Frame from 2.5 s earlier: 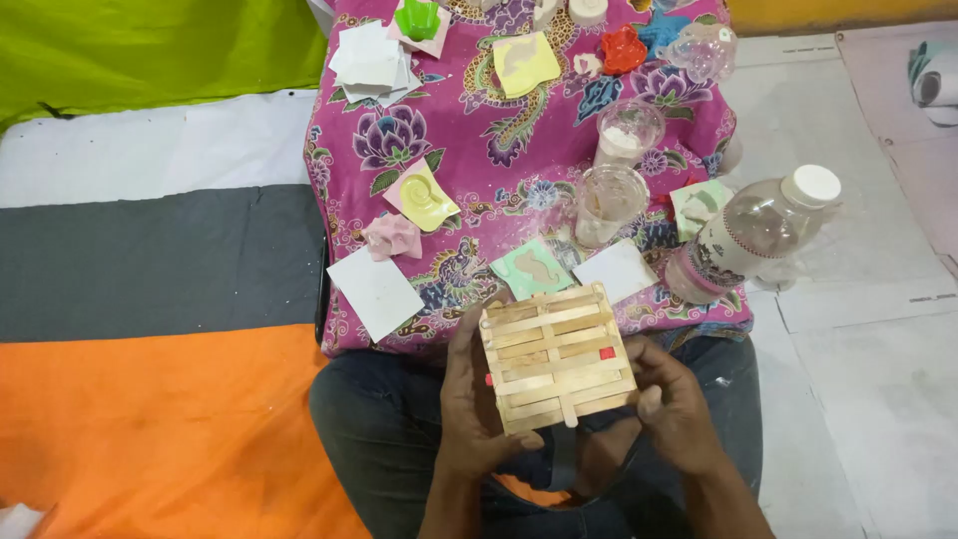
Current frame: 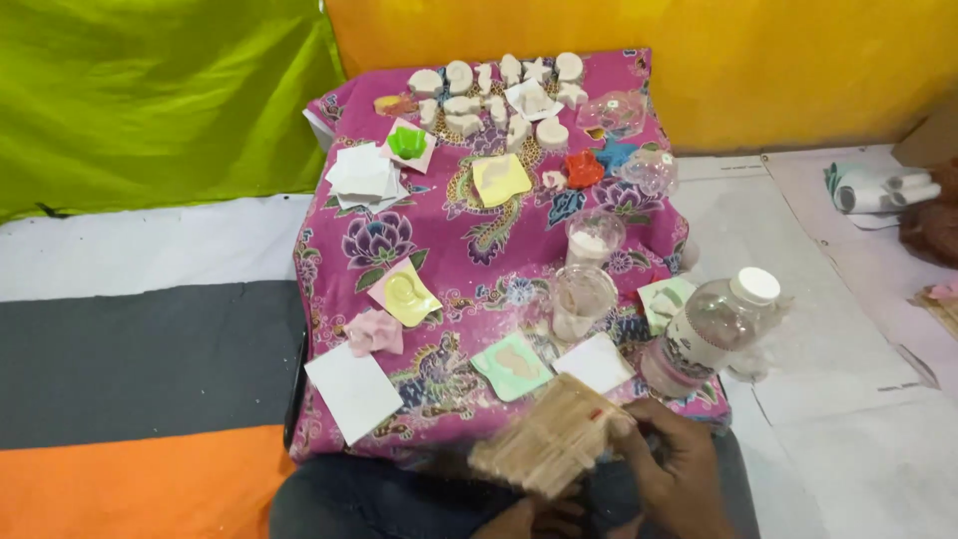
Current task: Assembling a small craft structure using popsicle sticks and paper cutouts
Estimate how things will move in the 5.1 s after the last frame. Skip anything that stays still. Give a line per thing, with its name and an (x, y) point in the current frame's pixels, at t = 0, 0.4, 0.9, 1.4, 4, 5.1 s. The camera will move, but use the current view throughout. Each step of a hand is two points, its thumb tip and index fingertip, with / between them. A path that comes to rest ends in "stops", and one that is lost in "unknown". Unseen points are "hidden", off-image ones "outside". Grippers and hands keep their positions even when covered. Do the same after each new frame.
woven popsicle stick panel: (551, 436) (545, 443) (551, 453) (566, 392) (540, 416) (549, 391)
left hand: outside/(578, 491) outside/(581, 505) outside/(578, 513) outside/(575, 502) (556, 518)/(577, 492) outside/(579, 495)
right hand: (616, 421)/(609, 441) (615, 428)/(613, 456) (613, 425)/(612, 447) (611, 419)/(604, 434) (597, 441)/(595, 458) (599, 416)/(597, 430)

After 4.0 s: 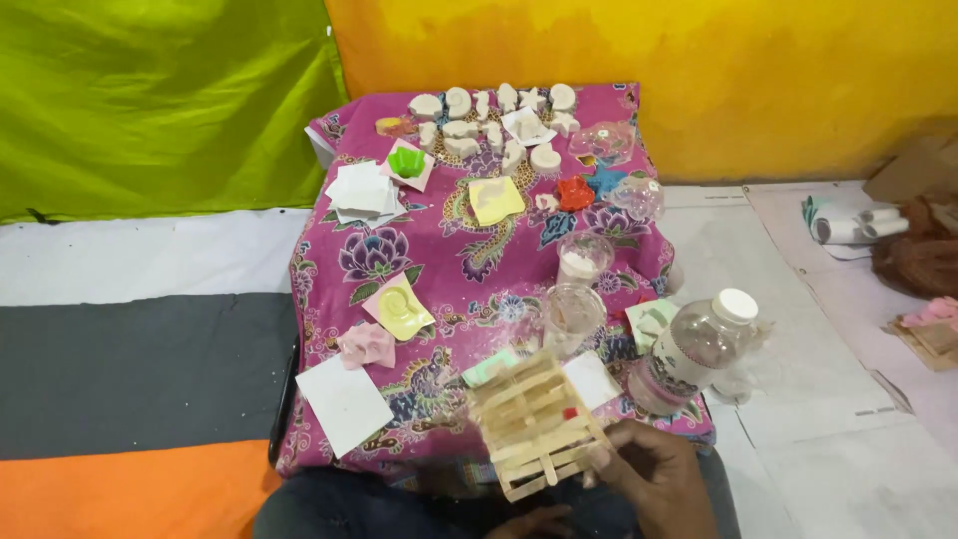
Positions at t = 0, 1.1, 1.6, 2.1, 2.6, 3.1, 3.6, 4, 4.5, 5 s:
woven popsicle stick panel: (536, 424) (545, 399) (525, 418) (532, 423) (525, 423) (519, 436) (514, 467) (518, 479) (529, 481) (522, 471)
left hand: (547, 533)/(568, 508) outside/(570, 509) outside/(571, 507) outside/(569, 506) outside/(575, 502) outside/(571, 494) outside/(539, 501) (450, 508)/(492, 460) (519, 504)/(493, 440) (511, 493)/(480, 434)
right hand: (591, 448)/(589, 465) (593, 424)/(591, 438) (585, 427)/(580, 443) (597, 431)/(595, 450) (584, 441)/(589, 466) (571, 453)/(576, 478) (571, 469)/(576, 491) (571, 478)/(580, 506) (568, 480)/(580, 488) (554, 482)/(552, 481)

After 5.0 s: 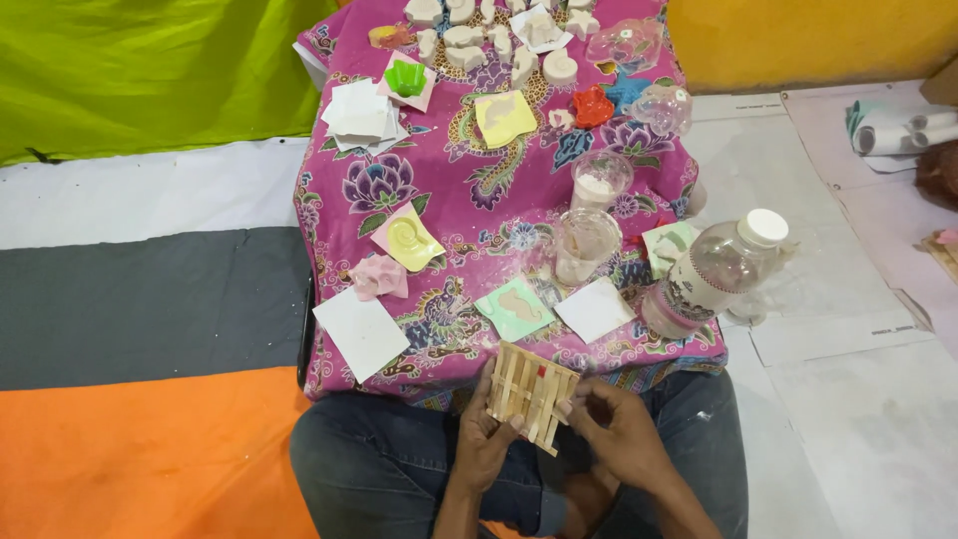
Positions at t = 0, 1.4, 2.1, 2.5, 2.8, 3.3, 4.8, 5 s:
woven popsicle stick panel: (531, 395) (534, 391) (528, 375) (532, 374) (531, 377) (526, 377) (556, 444) (551, 431)
left hand: (520, 416)/(490, 361) (545, 439)/(492, 354) (548, 428)/(468, 349) (551, 431)/(472, 348) (552, 432)/(470, 349) (547, 438)/(466, 354) (535, 452)/(513, 370) (528, 442)/(540, 425)
right hand: (563, 405)/(561, 404) (571, 393)/(560, 390) (568, 414)/(576, 389) (567, 416)/(592, 352) (567, 417)/(589, 347) (562, 422)/(581, 344) (576, 427)/(571, 429) (570, 418)/(563, 417)

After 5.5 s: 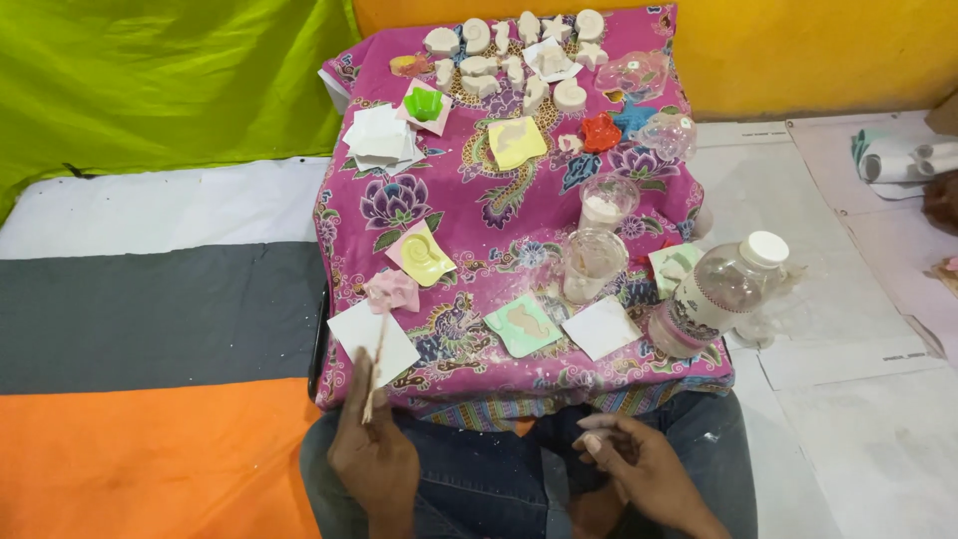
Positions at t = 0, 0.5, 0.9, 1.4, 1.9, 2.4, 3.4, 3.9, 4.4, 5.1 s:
woven popsicle stick panel: (374, 370) (421, 342) (341, 330) (386, 328) (490, 360) (545, 432) (578, 361) (580, 353) (577, 395) (565, 399)
left hand: (379, 393)/(363, 361) (388, 375)/(404, 334) (342, 383)/(329, 339) (389, 357)/(370, 319) (478, 380)/(482, 344) (522, 431)/(544, 420) (556, 464)/(577, 432) (566, 463)/(575, 432) (570, 468)/(579, 441) (571, 469)/(578, 441)
right hand: (589, 441)/(578, 426) (576, 479)/(566, 468) (568, 487)/(560, 480) (568, 497)/(559, 488) (564, 493)/(556, 486) (582, 448)/(590, 475) (621, 363)/(623, 383) (617, 383)/(617, 380) (626, 382)/(633, 403) (618, 383)/(613, 399)

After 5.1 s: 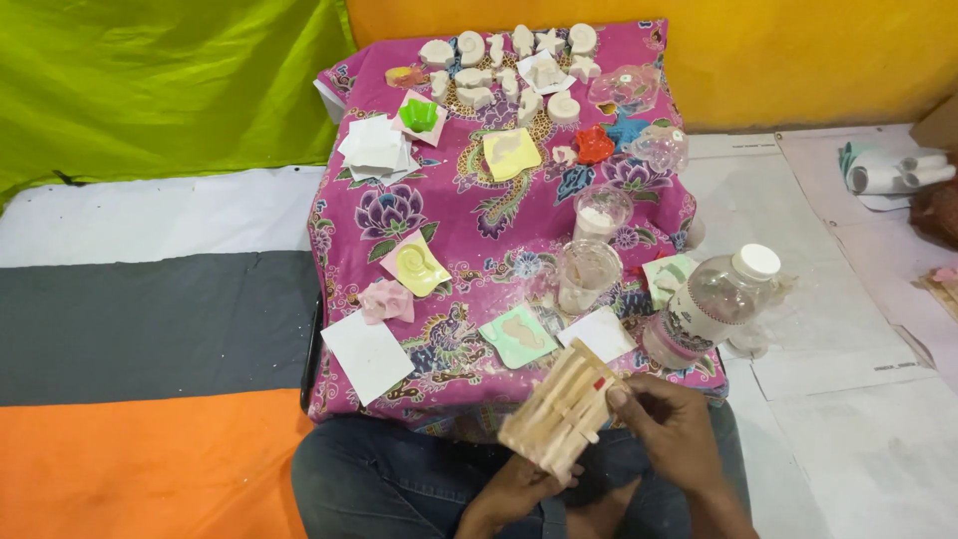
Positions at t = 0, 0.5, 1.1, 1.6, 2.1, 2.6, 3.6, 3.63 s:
woven popsicle stick panel: (561, 409) (563, 381) (563, 407) (573, 410) (573, 382) (567, 392) (550, 435) (551, 433)
left hand: (568, 480)/(574, 451) (566, 478)/(571, 445) (571, 484)/(575, 447) (571, 480)/(578, 457) (568, 480)/(575, 455) (569, 480)/(576, 457) (529, 481)/(539, 424) (536, 475)/(541, 422)
right hand: (613, 392)/(608, 408) (609, 397)/(612, 424) (625, 395)/(633, 424) (625, 396)/(643, 423) (638, 385)/(634, 411) (630, 394)/(629, 420) (614, 426)/(615, 454) (613, 429)/(615, 456)

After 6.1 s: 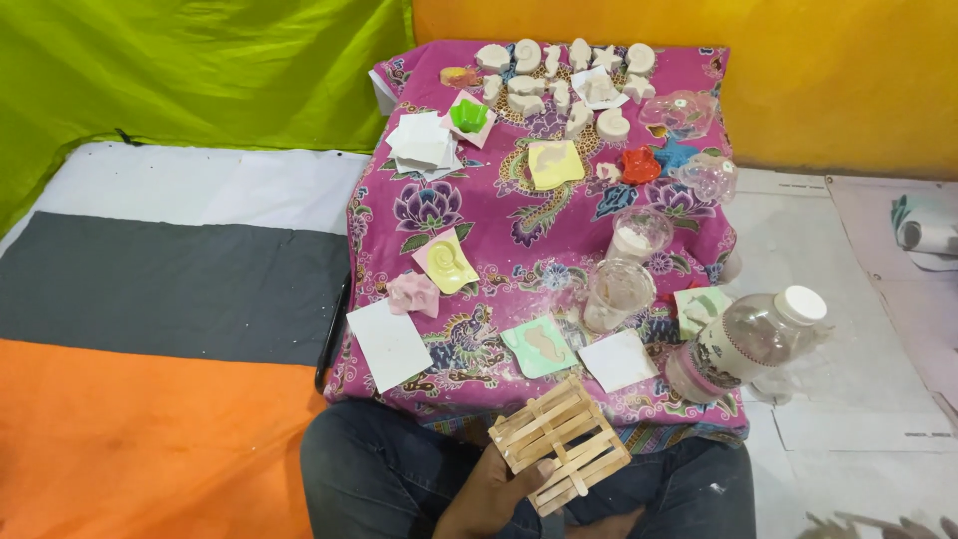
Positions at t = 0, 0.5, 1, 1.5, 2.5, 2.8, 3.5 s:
woven popsicle stick panel: (560, 445) (563, 453) (568, 435) (567, 411) (566, 400) stops
single popsicle stick: hidden (669, 448) (622, 427) (620, 410) (605, 403) (606, 404) (643, 419)
left hand: (548, 463)/(548, 419) (552, 468)/(551, 421) (557, 451)/(561, 408) (556, 426)/(559, 389) (535, 394)/(522, 428) (538, 395)/(535, 422) (541, 398)/(548, 420)
right hand: (903, 484)/(945, 483) (723, 444)/(736, 427) (673, 414)/(673, 400) (678, 400)/(672, 384) (664, 392)/(669, 373) (666, 396)/(687, 379) (712, 408)/(738, 402)

